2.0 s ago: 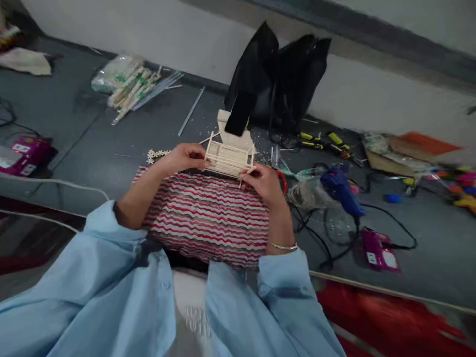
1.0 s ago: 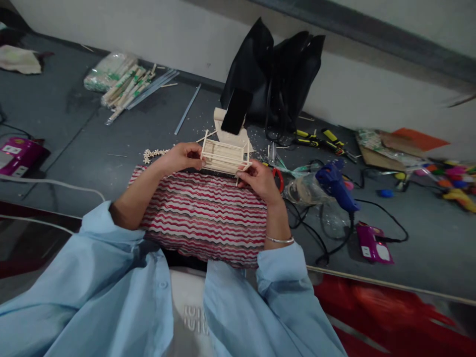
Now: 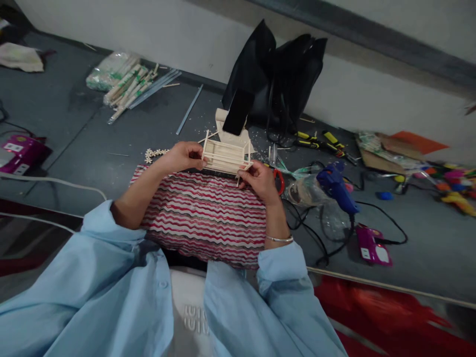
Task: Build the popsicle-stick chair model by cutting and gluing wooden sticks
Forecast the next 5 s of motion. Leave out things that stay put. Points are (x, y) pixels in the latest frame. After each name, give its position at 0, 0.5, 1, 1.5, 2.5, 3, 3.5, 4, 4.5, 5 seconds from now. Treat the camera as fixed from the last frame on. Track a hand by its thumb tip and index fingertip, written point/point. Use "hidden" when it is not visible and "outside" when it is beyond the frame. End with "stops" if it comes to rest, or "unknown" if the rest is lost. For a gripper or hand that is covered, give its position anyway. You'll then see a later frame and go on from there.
left hand: (209, 166)/(201, 164) (209, 165)/(201, 162) (208, 164)/(202, 162) (208, 163)/(203, 160) (210, 156)/(202, 155) (211, 154)/(203, 153) (213, 147)/(206, 152) (212, 148)/(204, 157) stops
right hand: (237, 172)/(241, 170) (238, 171)/(242, 169) (237, 168)/(241, 168) (237, 168)/(241, 169) (239, 164)/(242, 166) (243, 161)/(244, 165) (245, 159)/(245, 160) (244, 162)/(242, 157) (245, 158)/(242, 155) (244, 156)/(239, 154)

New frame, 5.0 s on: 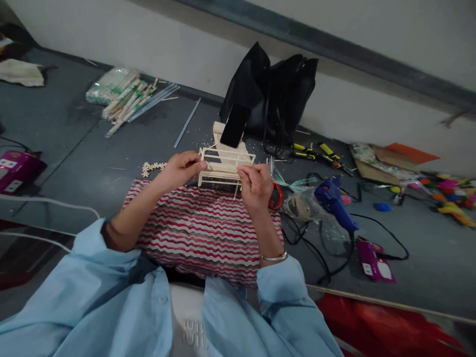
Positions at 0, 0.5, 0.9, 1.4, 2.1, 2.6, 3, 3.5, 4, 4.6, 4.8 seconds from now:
wooden stick chair model: (225, 167) (225, 167) (225, 169) (224, 169) (225, 162) (227, 157) (226, 154) (226, 155) stops
left hand: (206, 163)/(199, 172) (206, 163)/(200, 173) (207, 164)/(201, 172) (206, 164)/(199, 173) (204, 153)/(202, 159) (205, 152)/(204, 150) (180, 153)/(182, 150) (166, 163)/(168, 164) (183, 150)/(177, 146) (210, 139)/(210, 135) (211, 143)/(210, 140)
right hand: (240, 171)/(235, 168) (241, 170)/(235, 167) (243, 167)/(251, 161) (245, 169)/(244, 171) (250, 169)/(246, 165) (246, 173)/(249, 161) (244, 171)/(245, 163) (243, 172)/(245, 163) (243, 172)/(245, 164) stops

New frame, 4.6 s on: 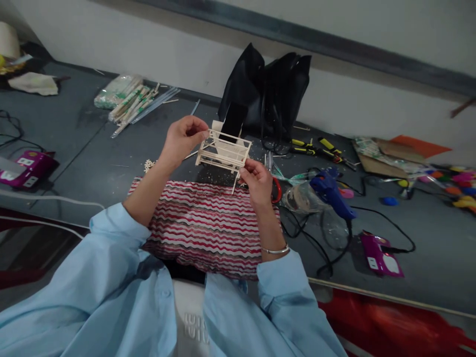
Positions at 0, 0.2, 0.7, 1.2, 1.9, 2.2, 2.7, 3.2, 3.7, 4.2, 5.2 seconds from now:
thin wooden slat stick: hidden hidden hidden hidden hidden (227, 157) (276, 141) (223, 142) (222, 145) (223, 149) hidden
left hand: (207, 134)/(207, 131) (208, 138)/(207, 135) (204, 133)/(204, 129) (201, 128)/(197, 121) (203, 130)/(202, 128) (204, 130)/(203, 129) (204, 129)/(204, 129) (205, 131)/(204, 129) (203, 144)/(202, 145) (211, 150)/(207, 154) (204, 142)/(201, 146)

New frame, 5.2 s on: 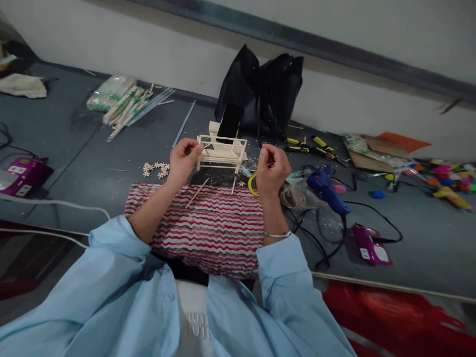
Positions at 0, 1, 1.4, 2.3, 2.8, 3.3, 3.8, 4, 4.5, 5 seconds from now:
left hand: (203, 144)/(200, 148) (202, 143)/(203, 146) (201, 141)/(202, 147) (203, 141)/(202, 153) (203, 142)/(203, 153) (204, 147)/(204, 154) (204, 150)/(203, 155) (205, 149)/(203, 155) (204, 149)/(203, 156) (204, 150)/(200, 157)
right hand: (265, 149)/(260, 147) (243, 155)/(242, 161) (241, 158)/(242, 164) (242, 159)/(243, 167) (242, 159)/(243, 167) (245, 158)/(245, 164) (242, 160)/(242, 153) stops

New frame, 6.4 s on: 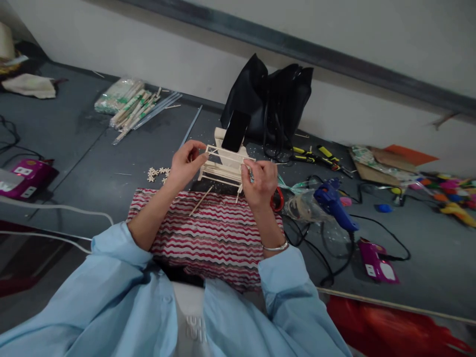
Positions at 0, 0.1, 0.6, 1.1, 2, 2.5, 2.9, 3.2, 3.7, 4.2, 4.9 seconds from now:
wooden stick chair model: (225, 167) (225, 167) (222, 170) (228, 171) (229, 172) (227, 171) (225, 172) (224, 177) (228, 179) stops
long thin wooden stick: (202, 201) (202, 201) (202, 201) (202, 201) (209, 218) (247, 160) (242, 160) (241, 167) (238, 180) (237, 181) (234, 181)
left hand: (208, 154)/(206, 152) (210, 154)/(208, 152) (214, 157)/(212, 156) (215, 156)/(211, 157) (216, 158)/(213, 156) (218, 158)/(213, 158) (220, 161)/(215, 162) (217, 167)/(215, 168) (214, 180)/(216, 173) (209, 172)/(206, 171) (220, 187)/(222, 188)
right hand: (244, 165)/(242, 160) (243, 165)/(241, 160) (234, 164)/(234, 162) (241, 183)/(239, 185) (209, 214)/(212, 218) (246, 160)/(245, 165) (241, 160)/(240, 165) (237, 169)/(236, 172) (232, 185)/(232, 188) stops

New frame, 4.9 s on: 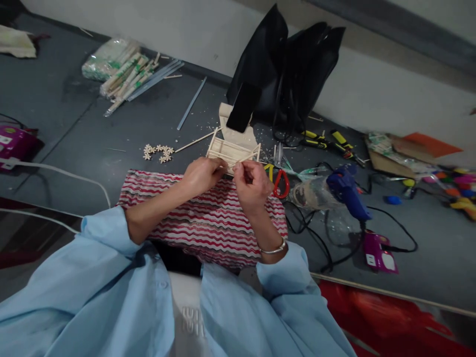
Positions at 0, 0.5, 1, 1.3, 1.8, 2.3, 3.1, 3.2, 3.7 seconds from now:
wooden stick chair model: (233, 156) (233, 156) (233, 158) (231, 158) (233, 157) (226, 146) stops
long thin wooden stick: (239, 162) (239, 161) (236, 159) (235, 159) (235, 162) (229, 133) (241, 162) (247, 172) (243, 171)
short wooden stick: (242, 178) (242, 178) (242, 178) (242, 178) (242, 178) (242, 178) (275, 161) (299, 161) (255, 178)
left hand: (223, 169)/(226, 170) (225, 170)/(227, 170) (224, 170)/(226, 169) (225, 170)/(227, 170) (225, 170)/(227, 171) (220, 155)/(220, 157) (225, 173)/(226, 175) (225, 181)/(226, 183) (233, 173)/(236, 169)
right hand: (238, 164)/(237, 166) (236, 164)/(234, 166) (261, 158)/(264, 154) (254, 157)/(253, 157) (274, 152)/(268, 156) (240, 175)/(243, 181) (271, 162)/(270, 167) (291, 158)/(287, 164) (247, 176)/(246, 178)

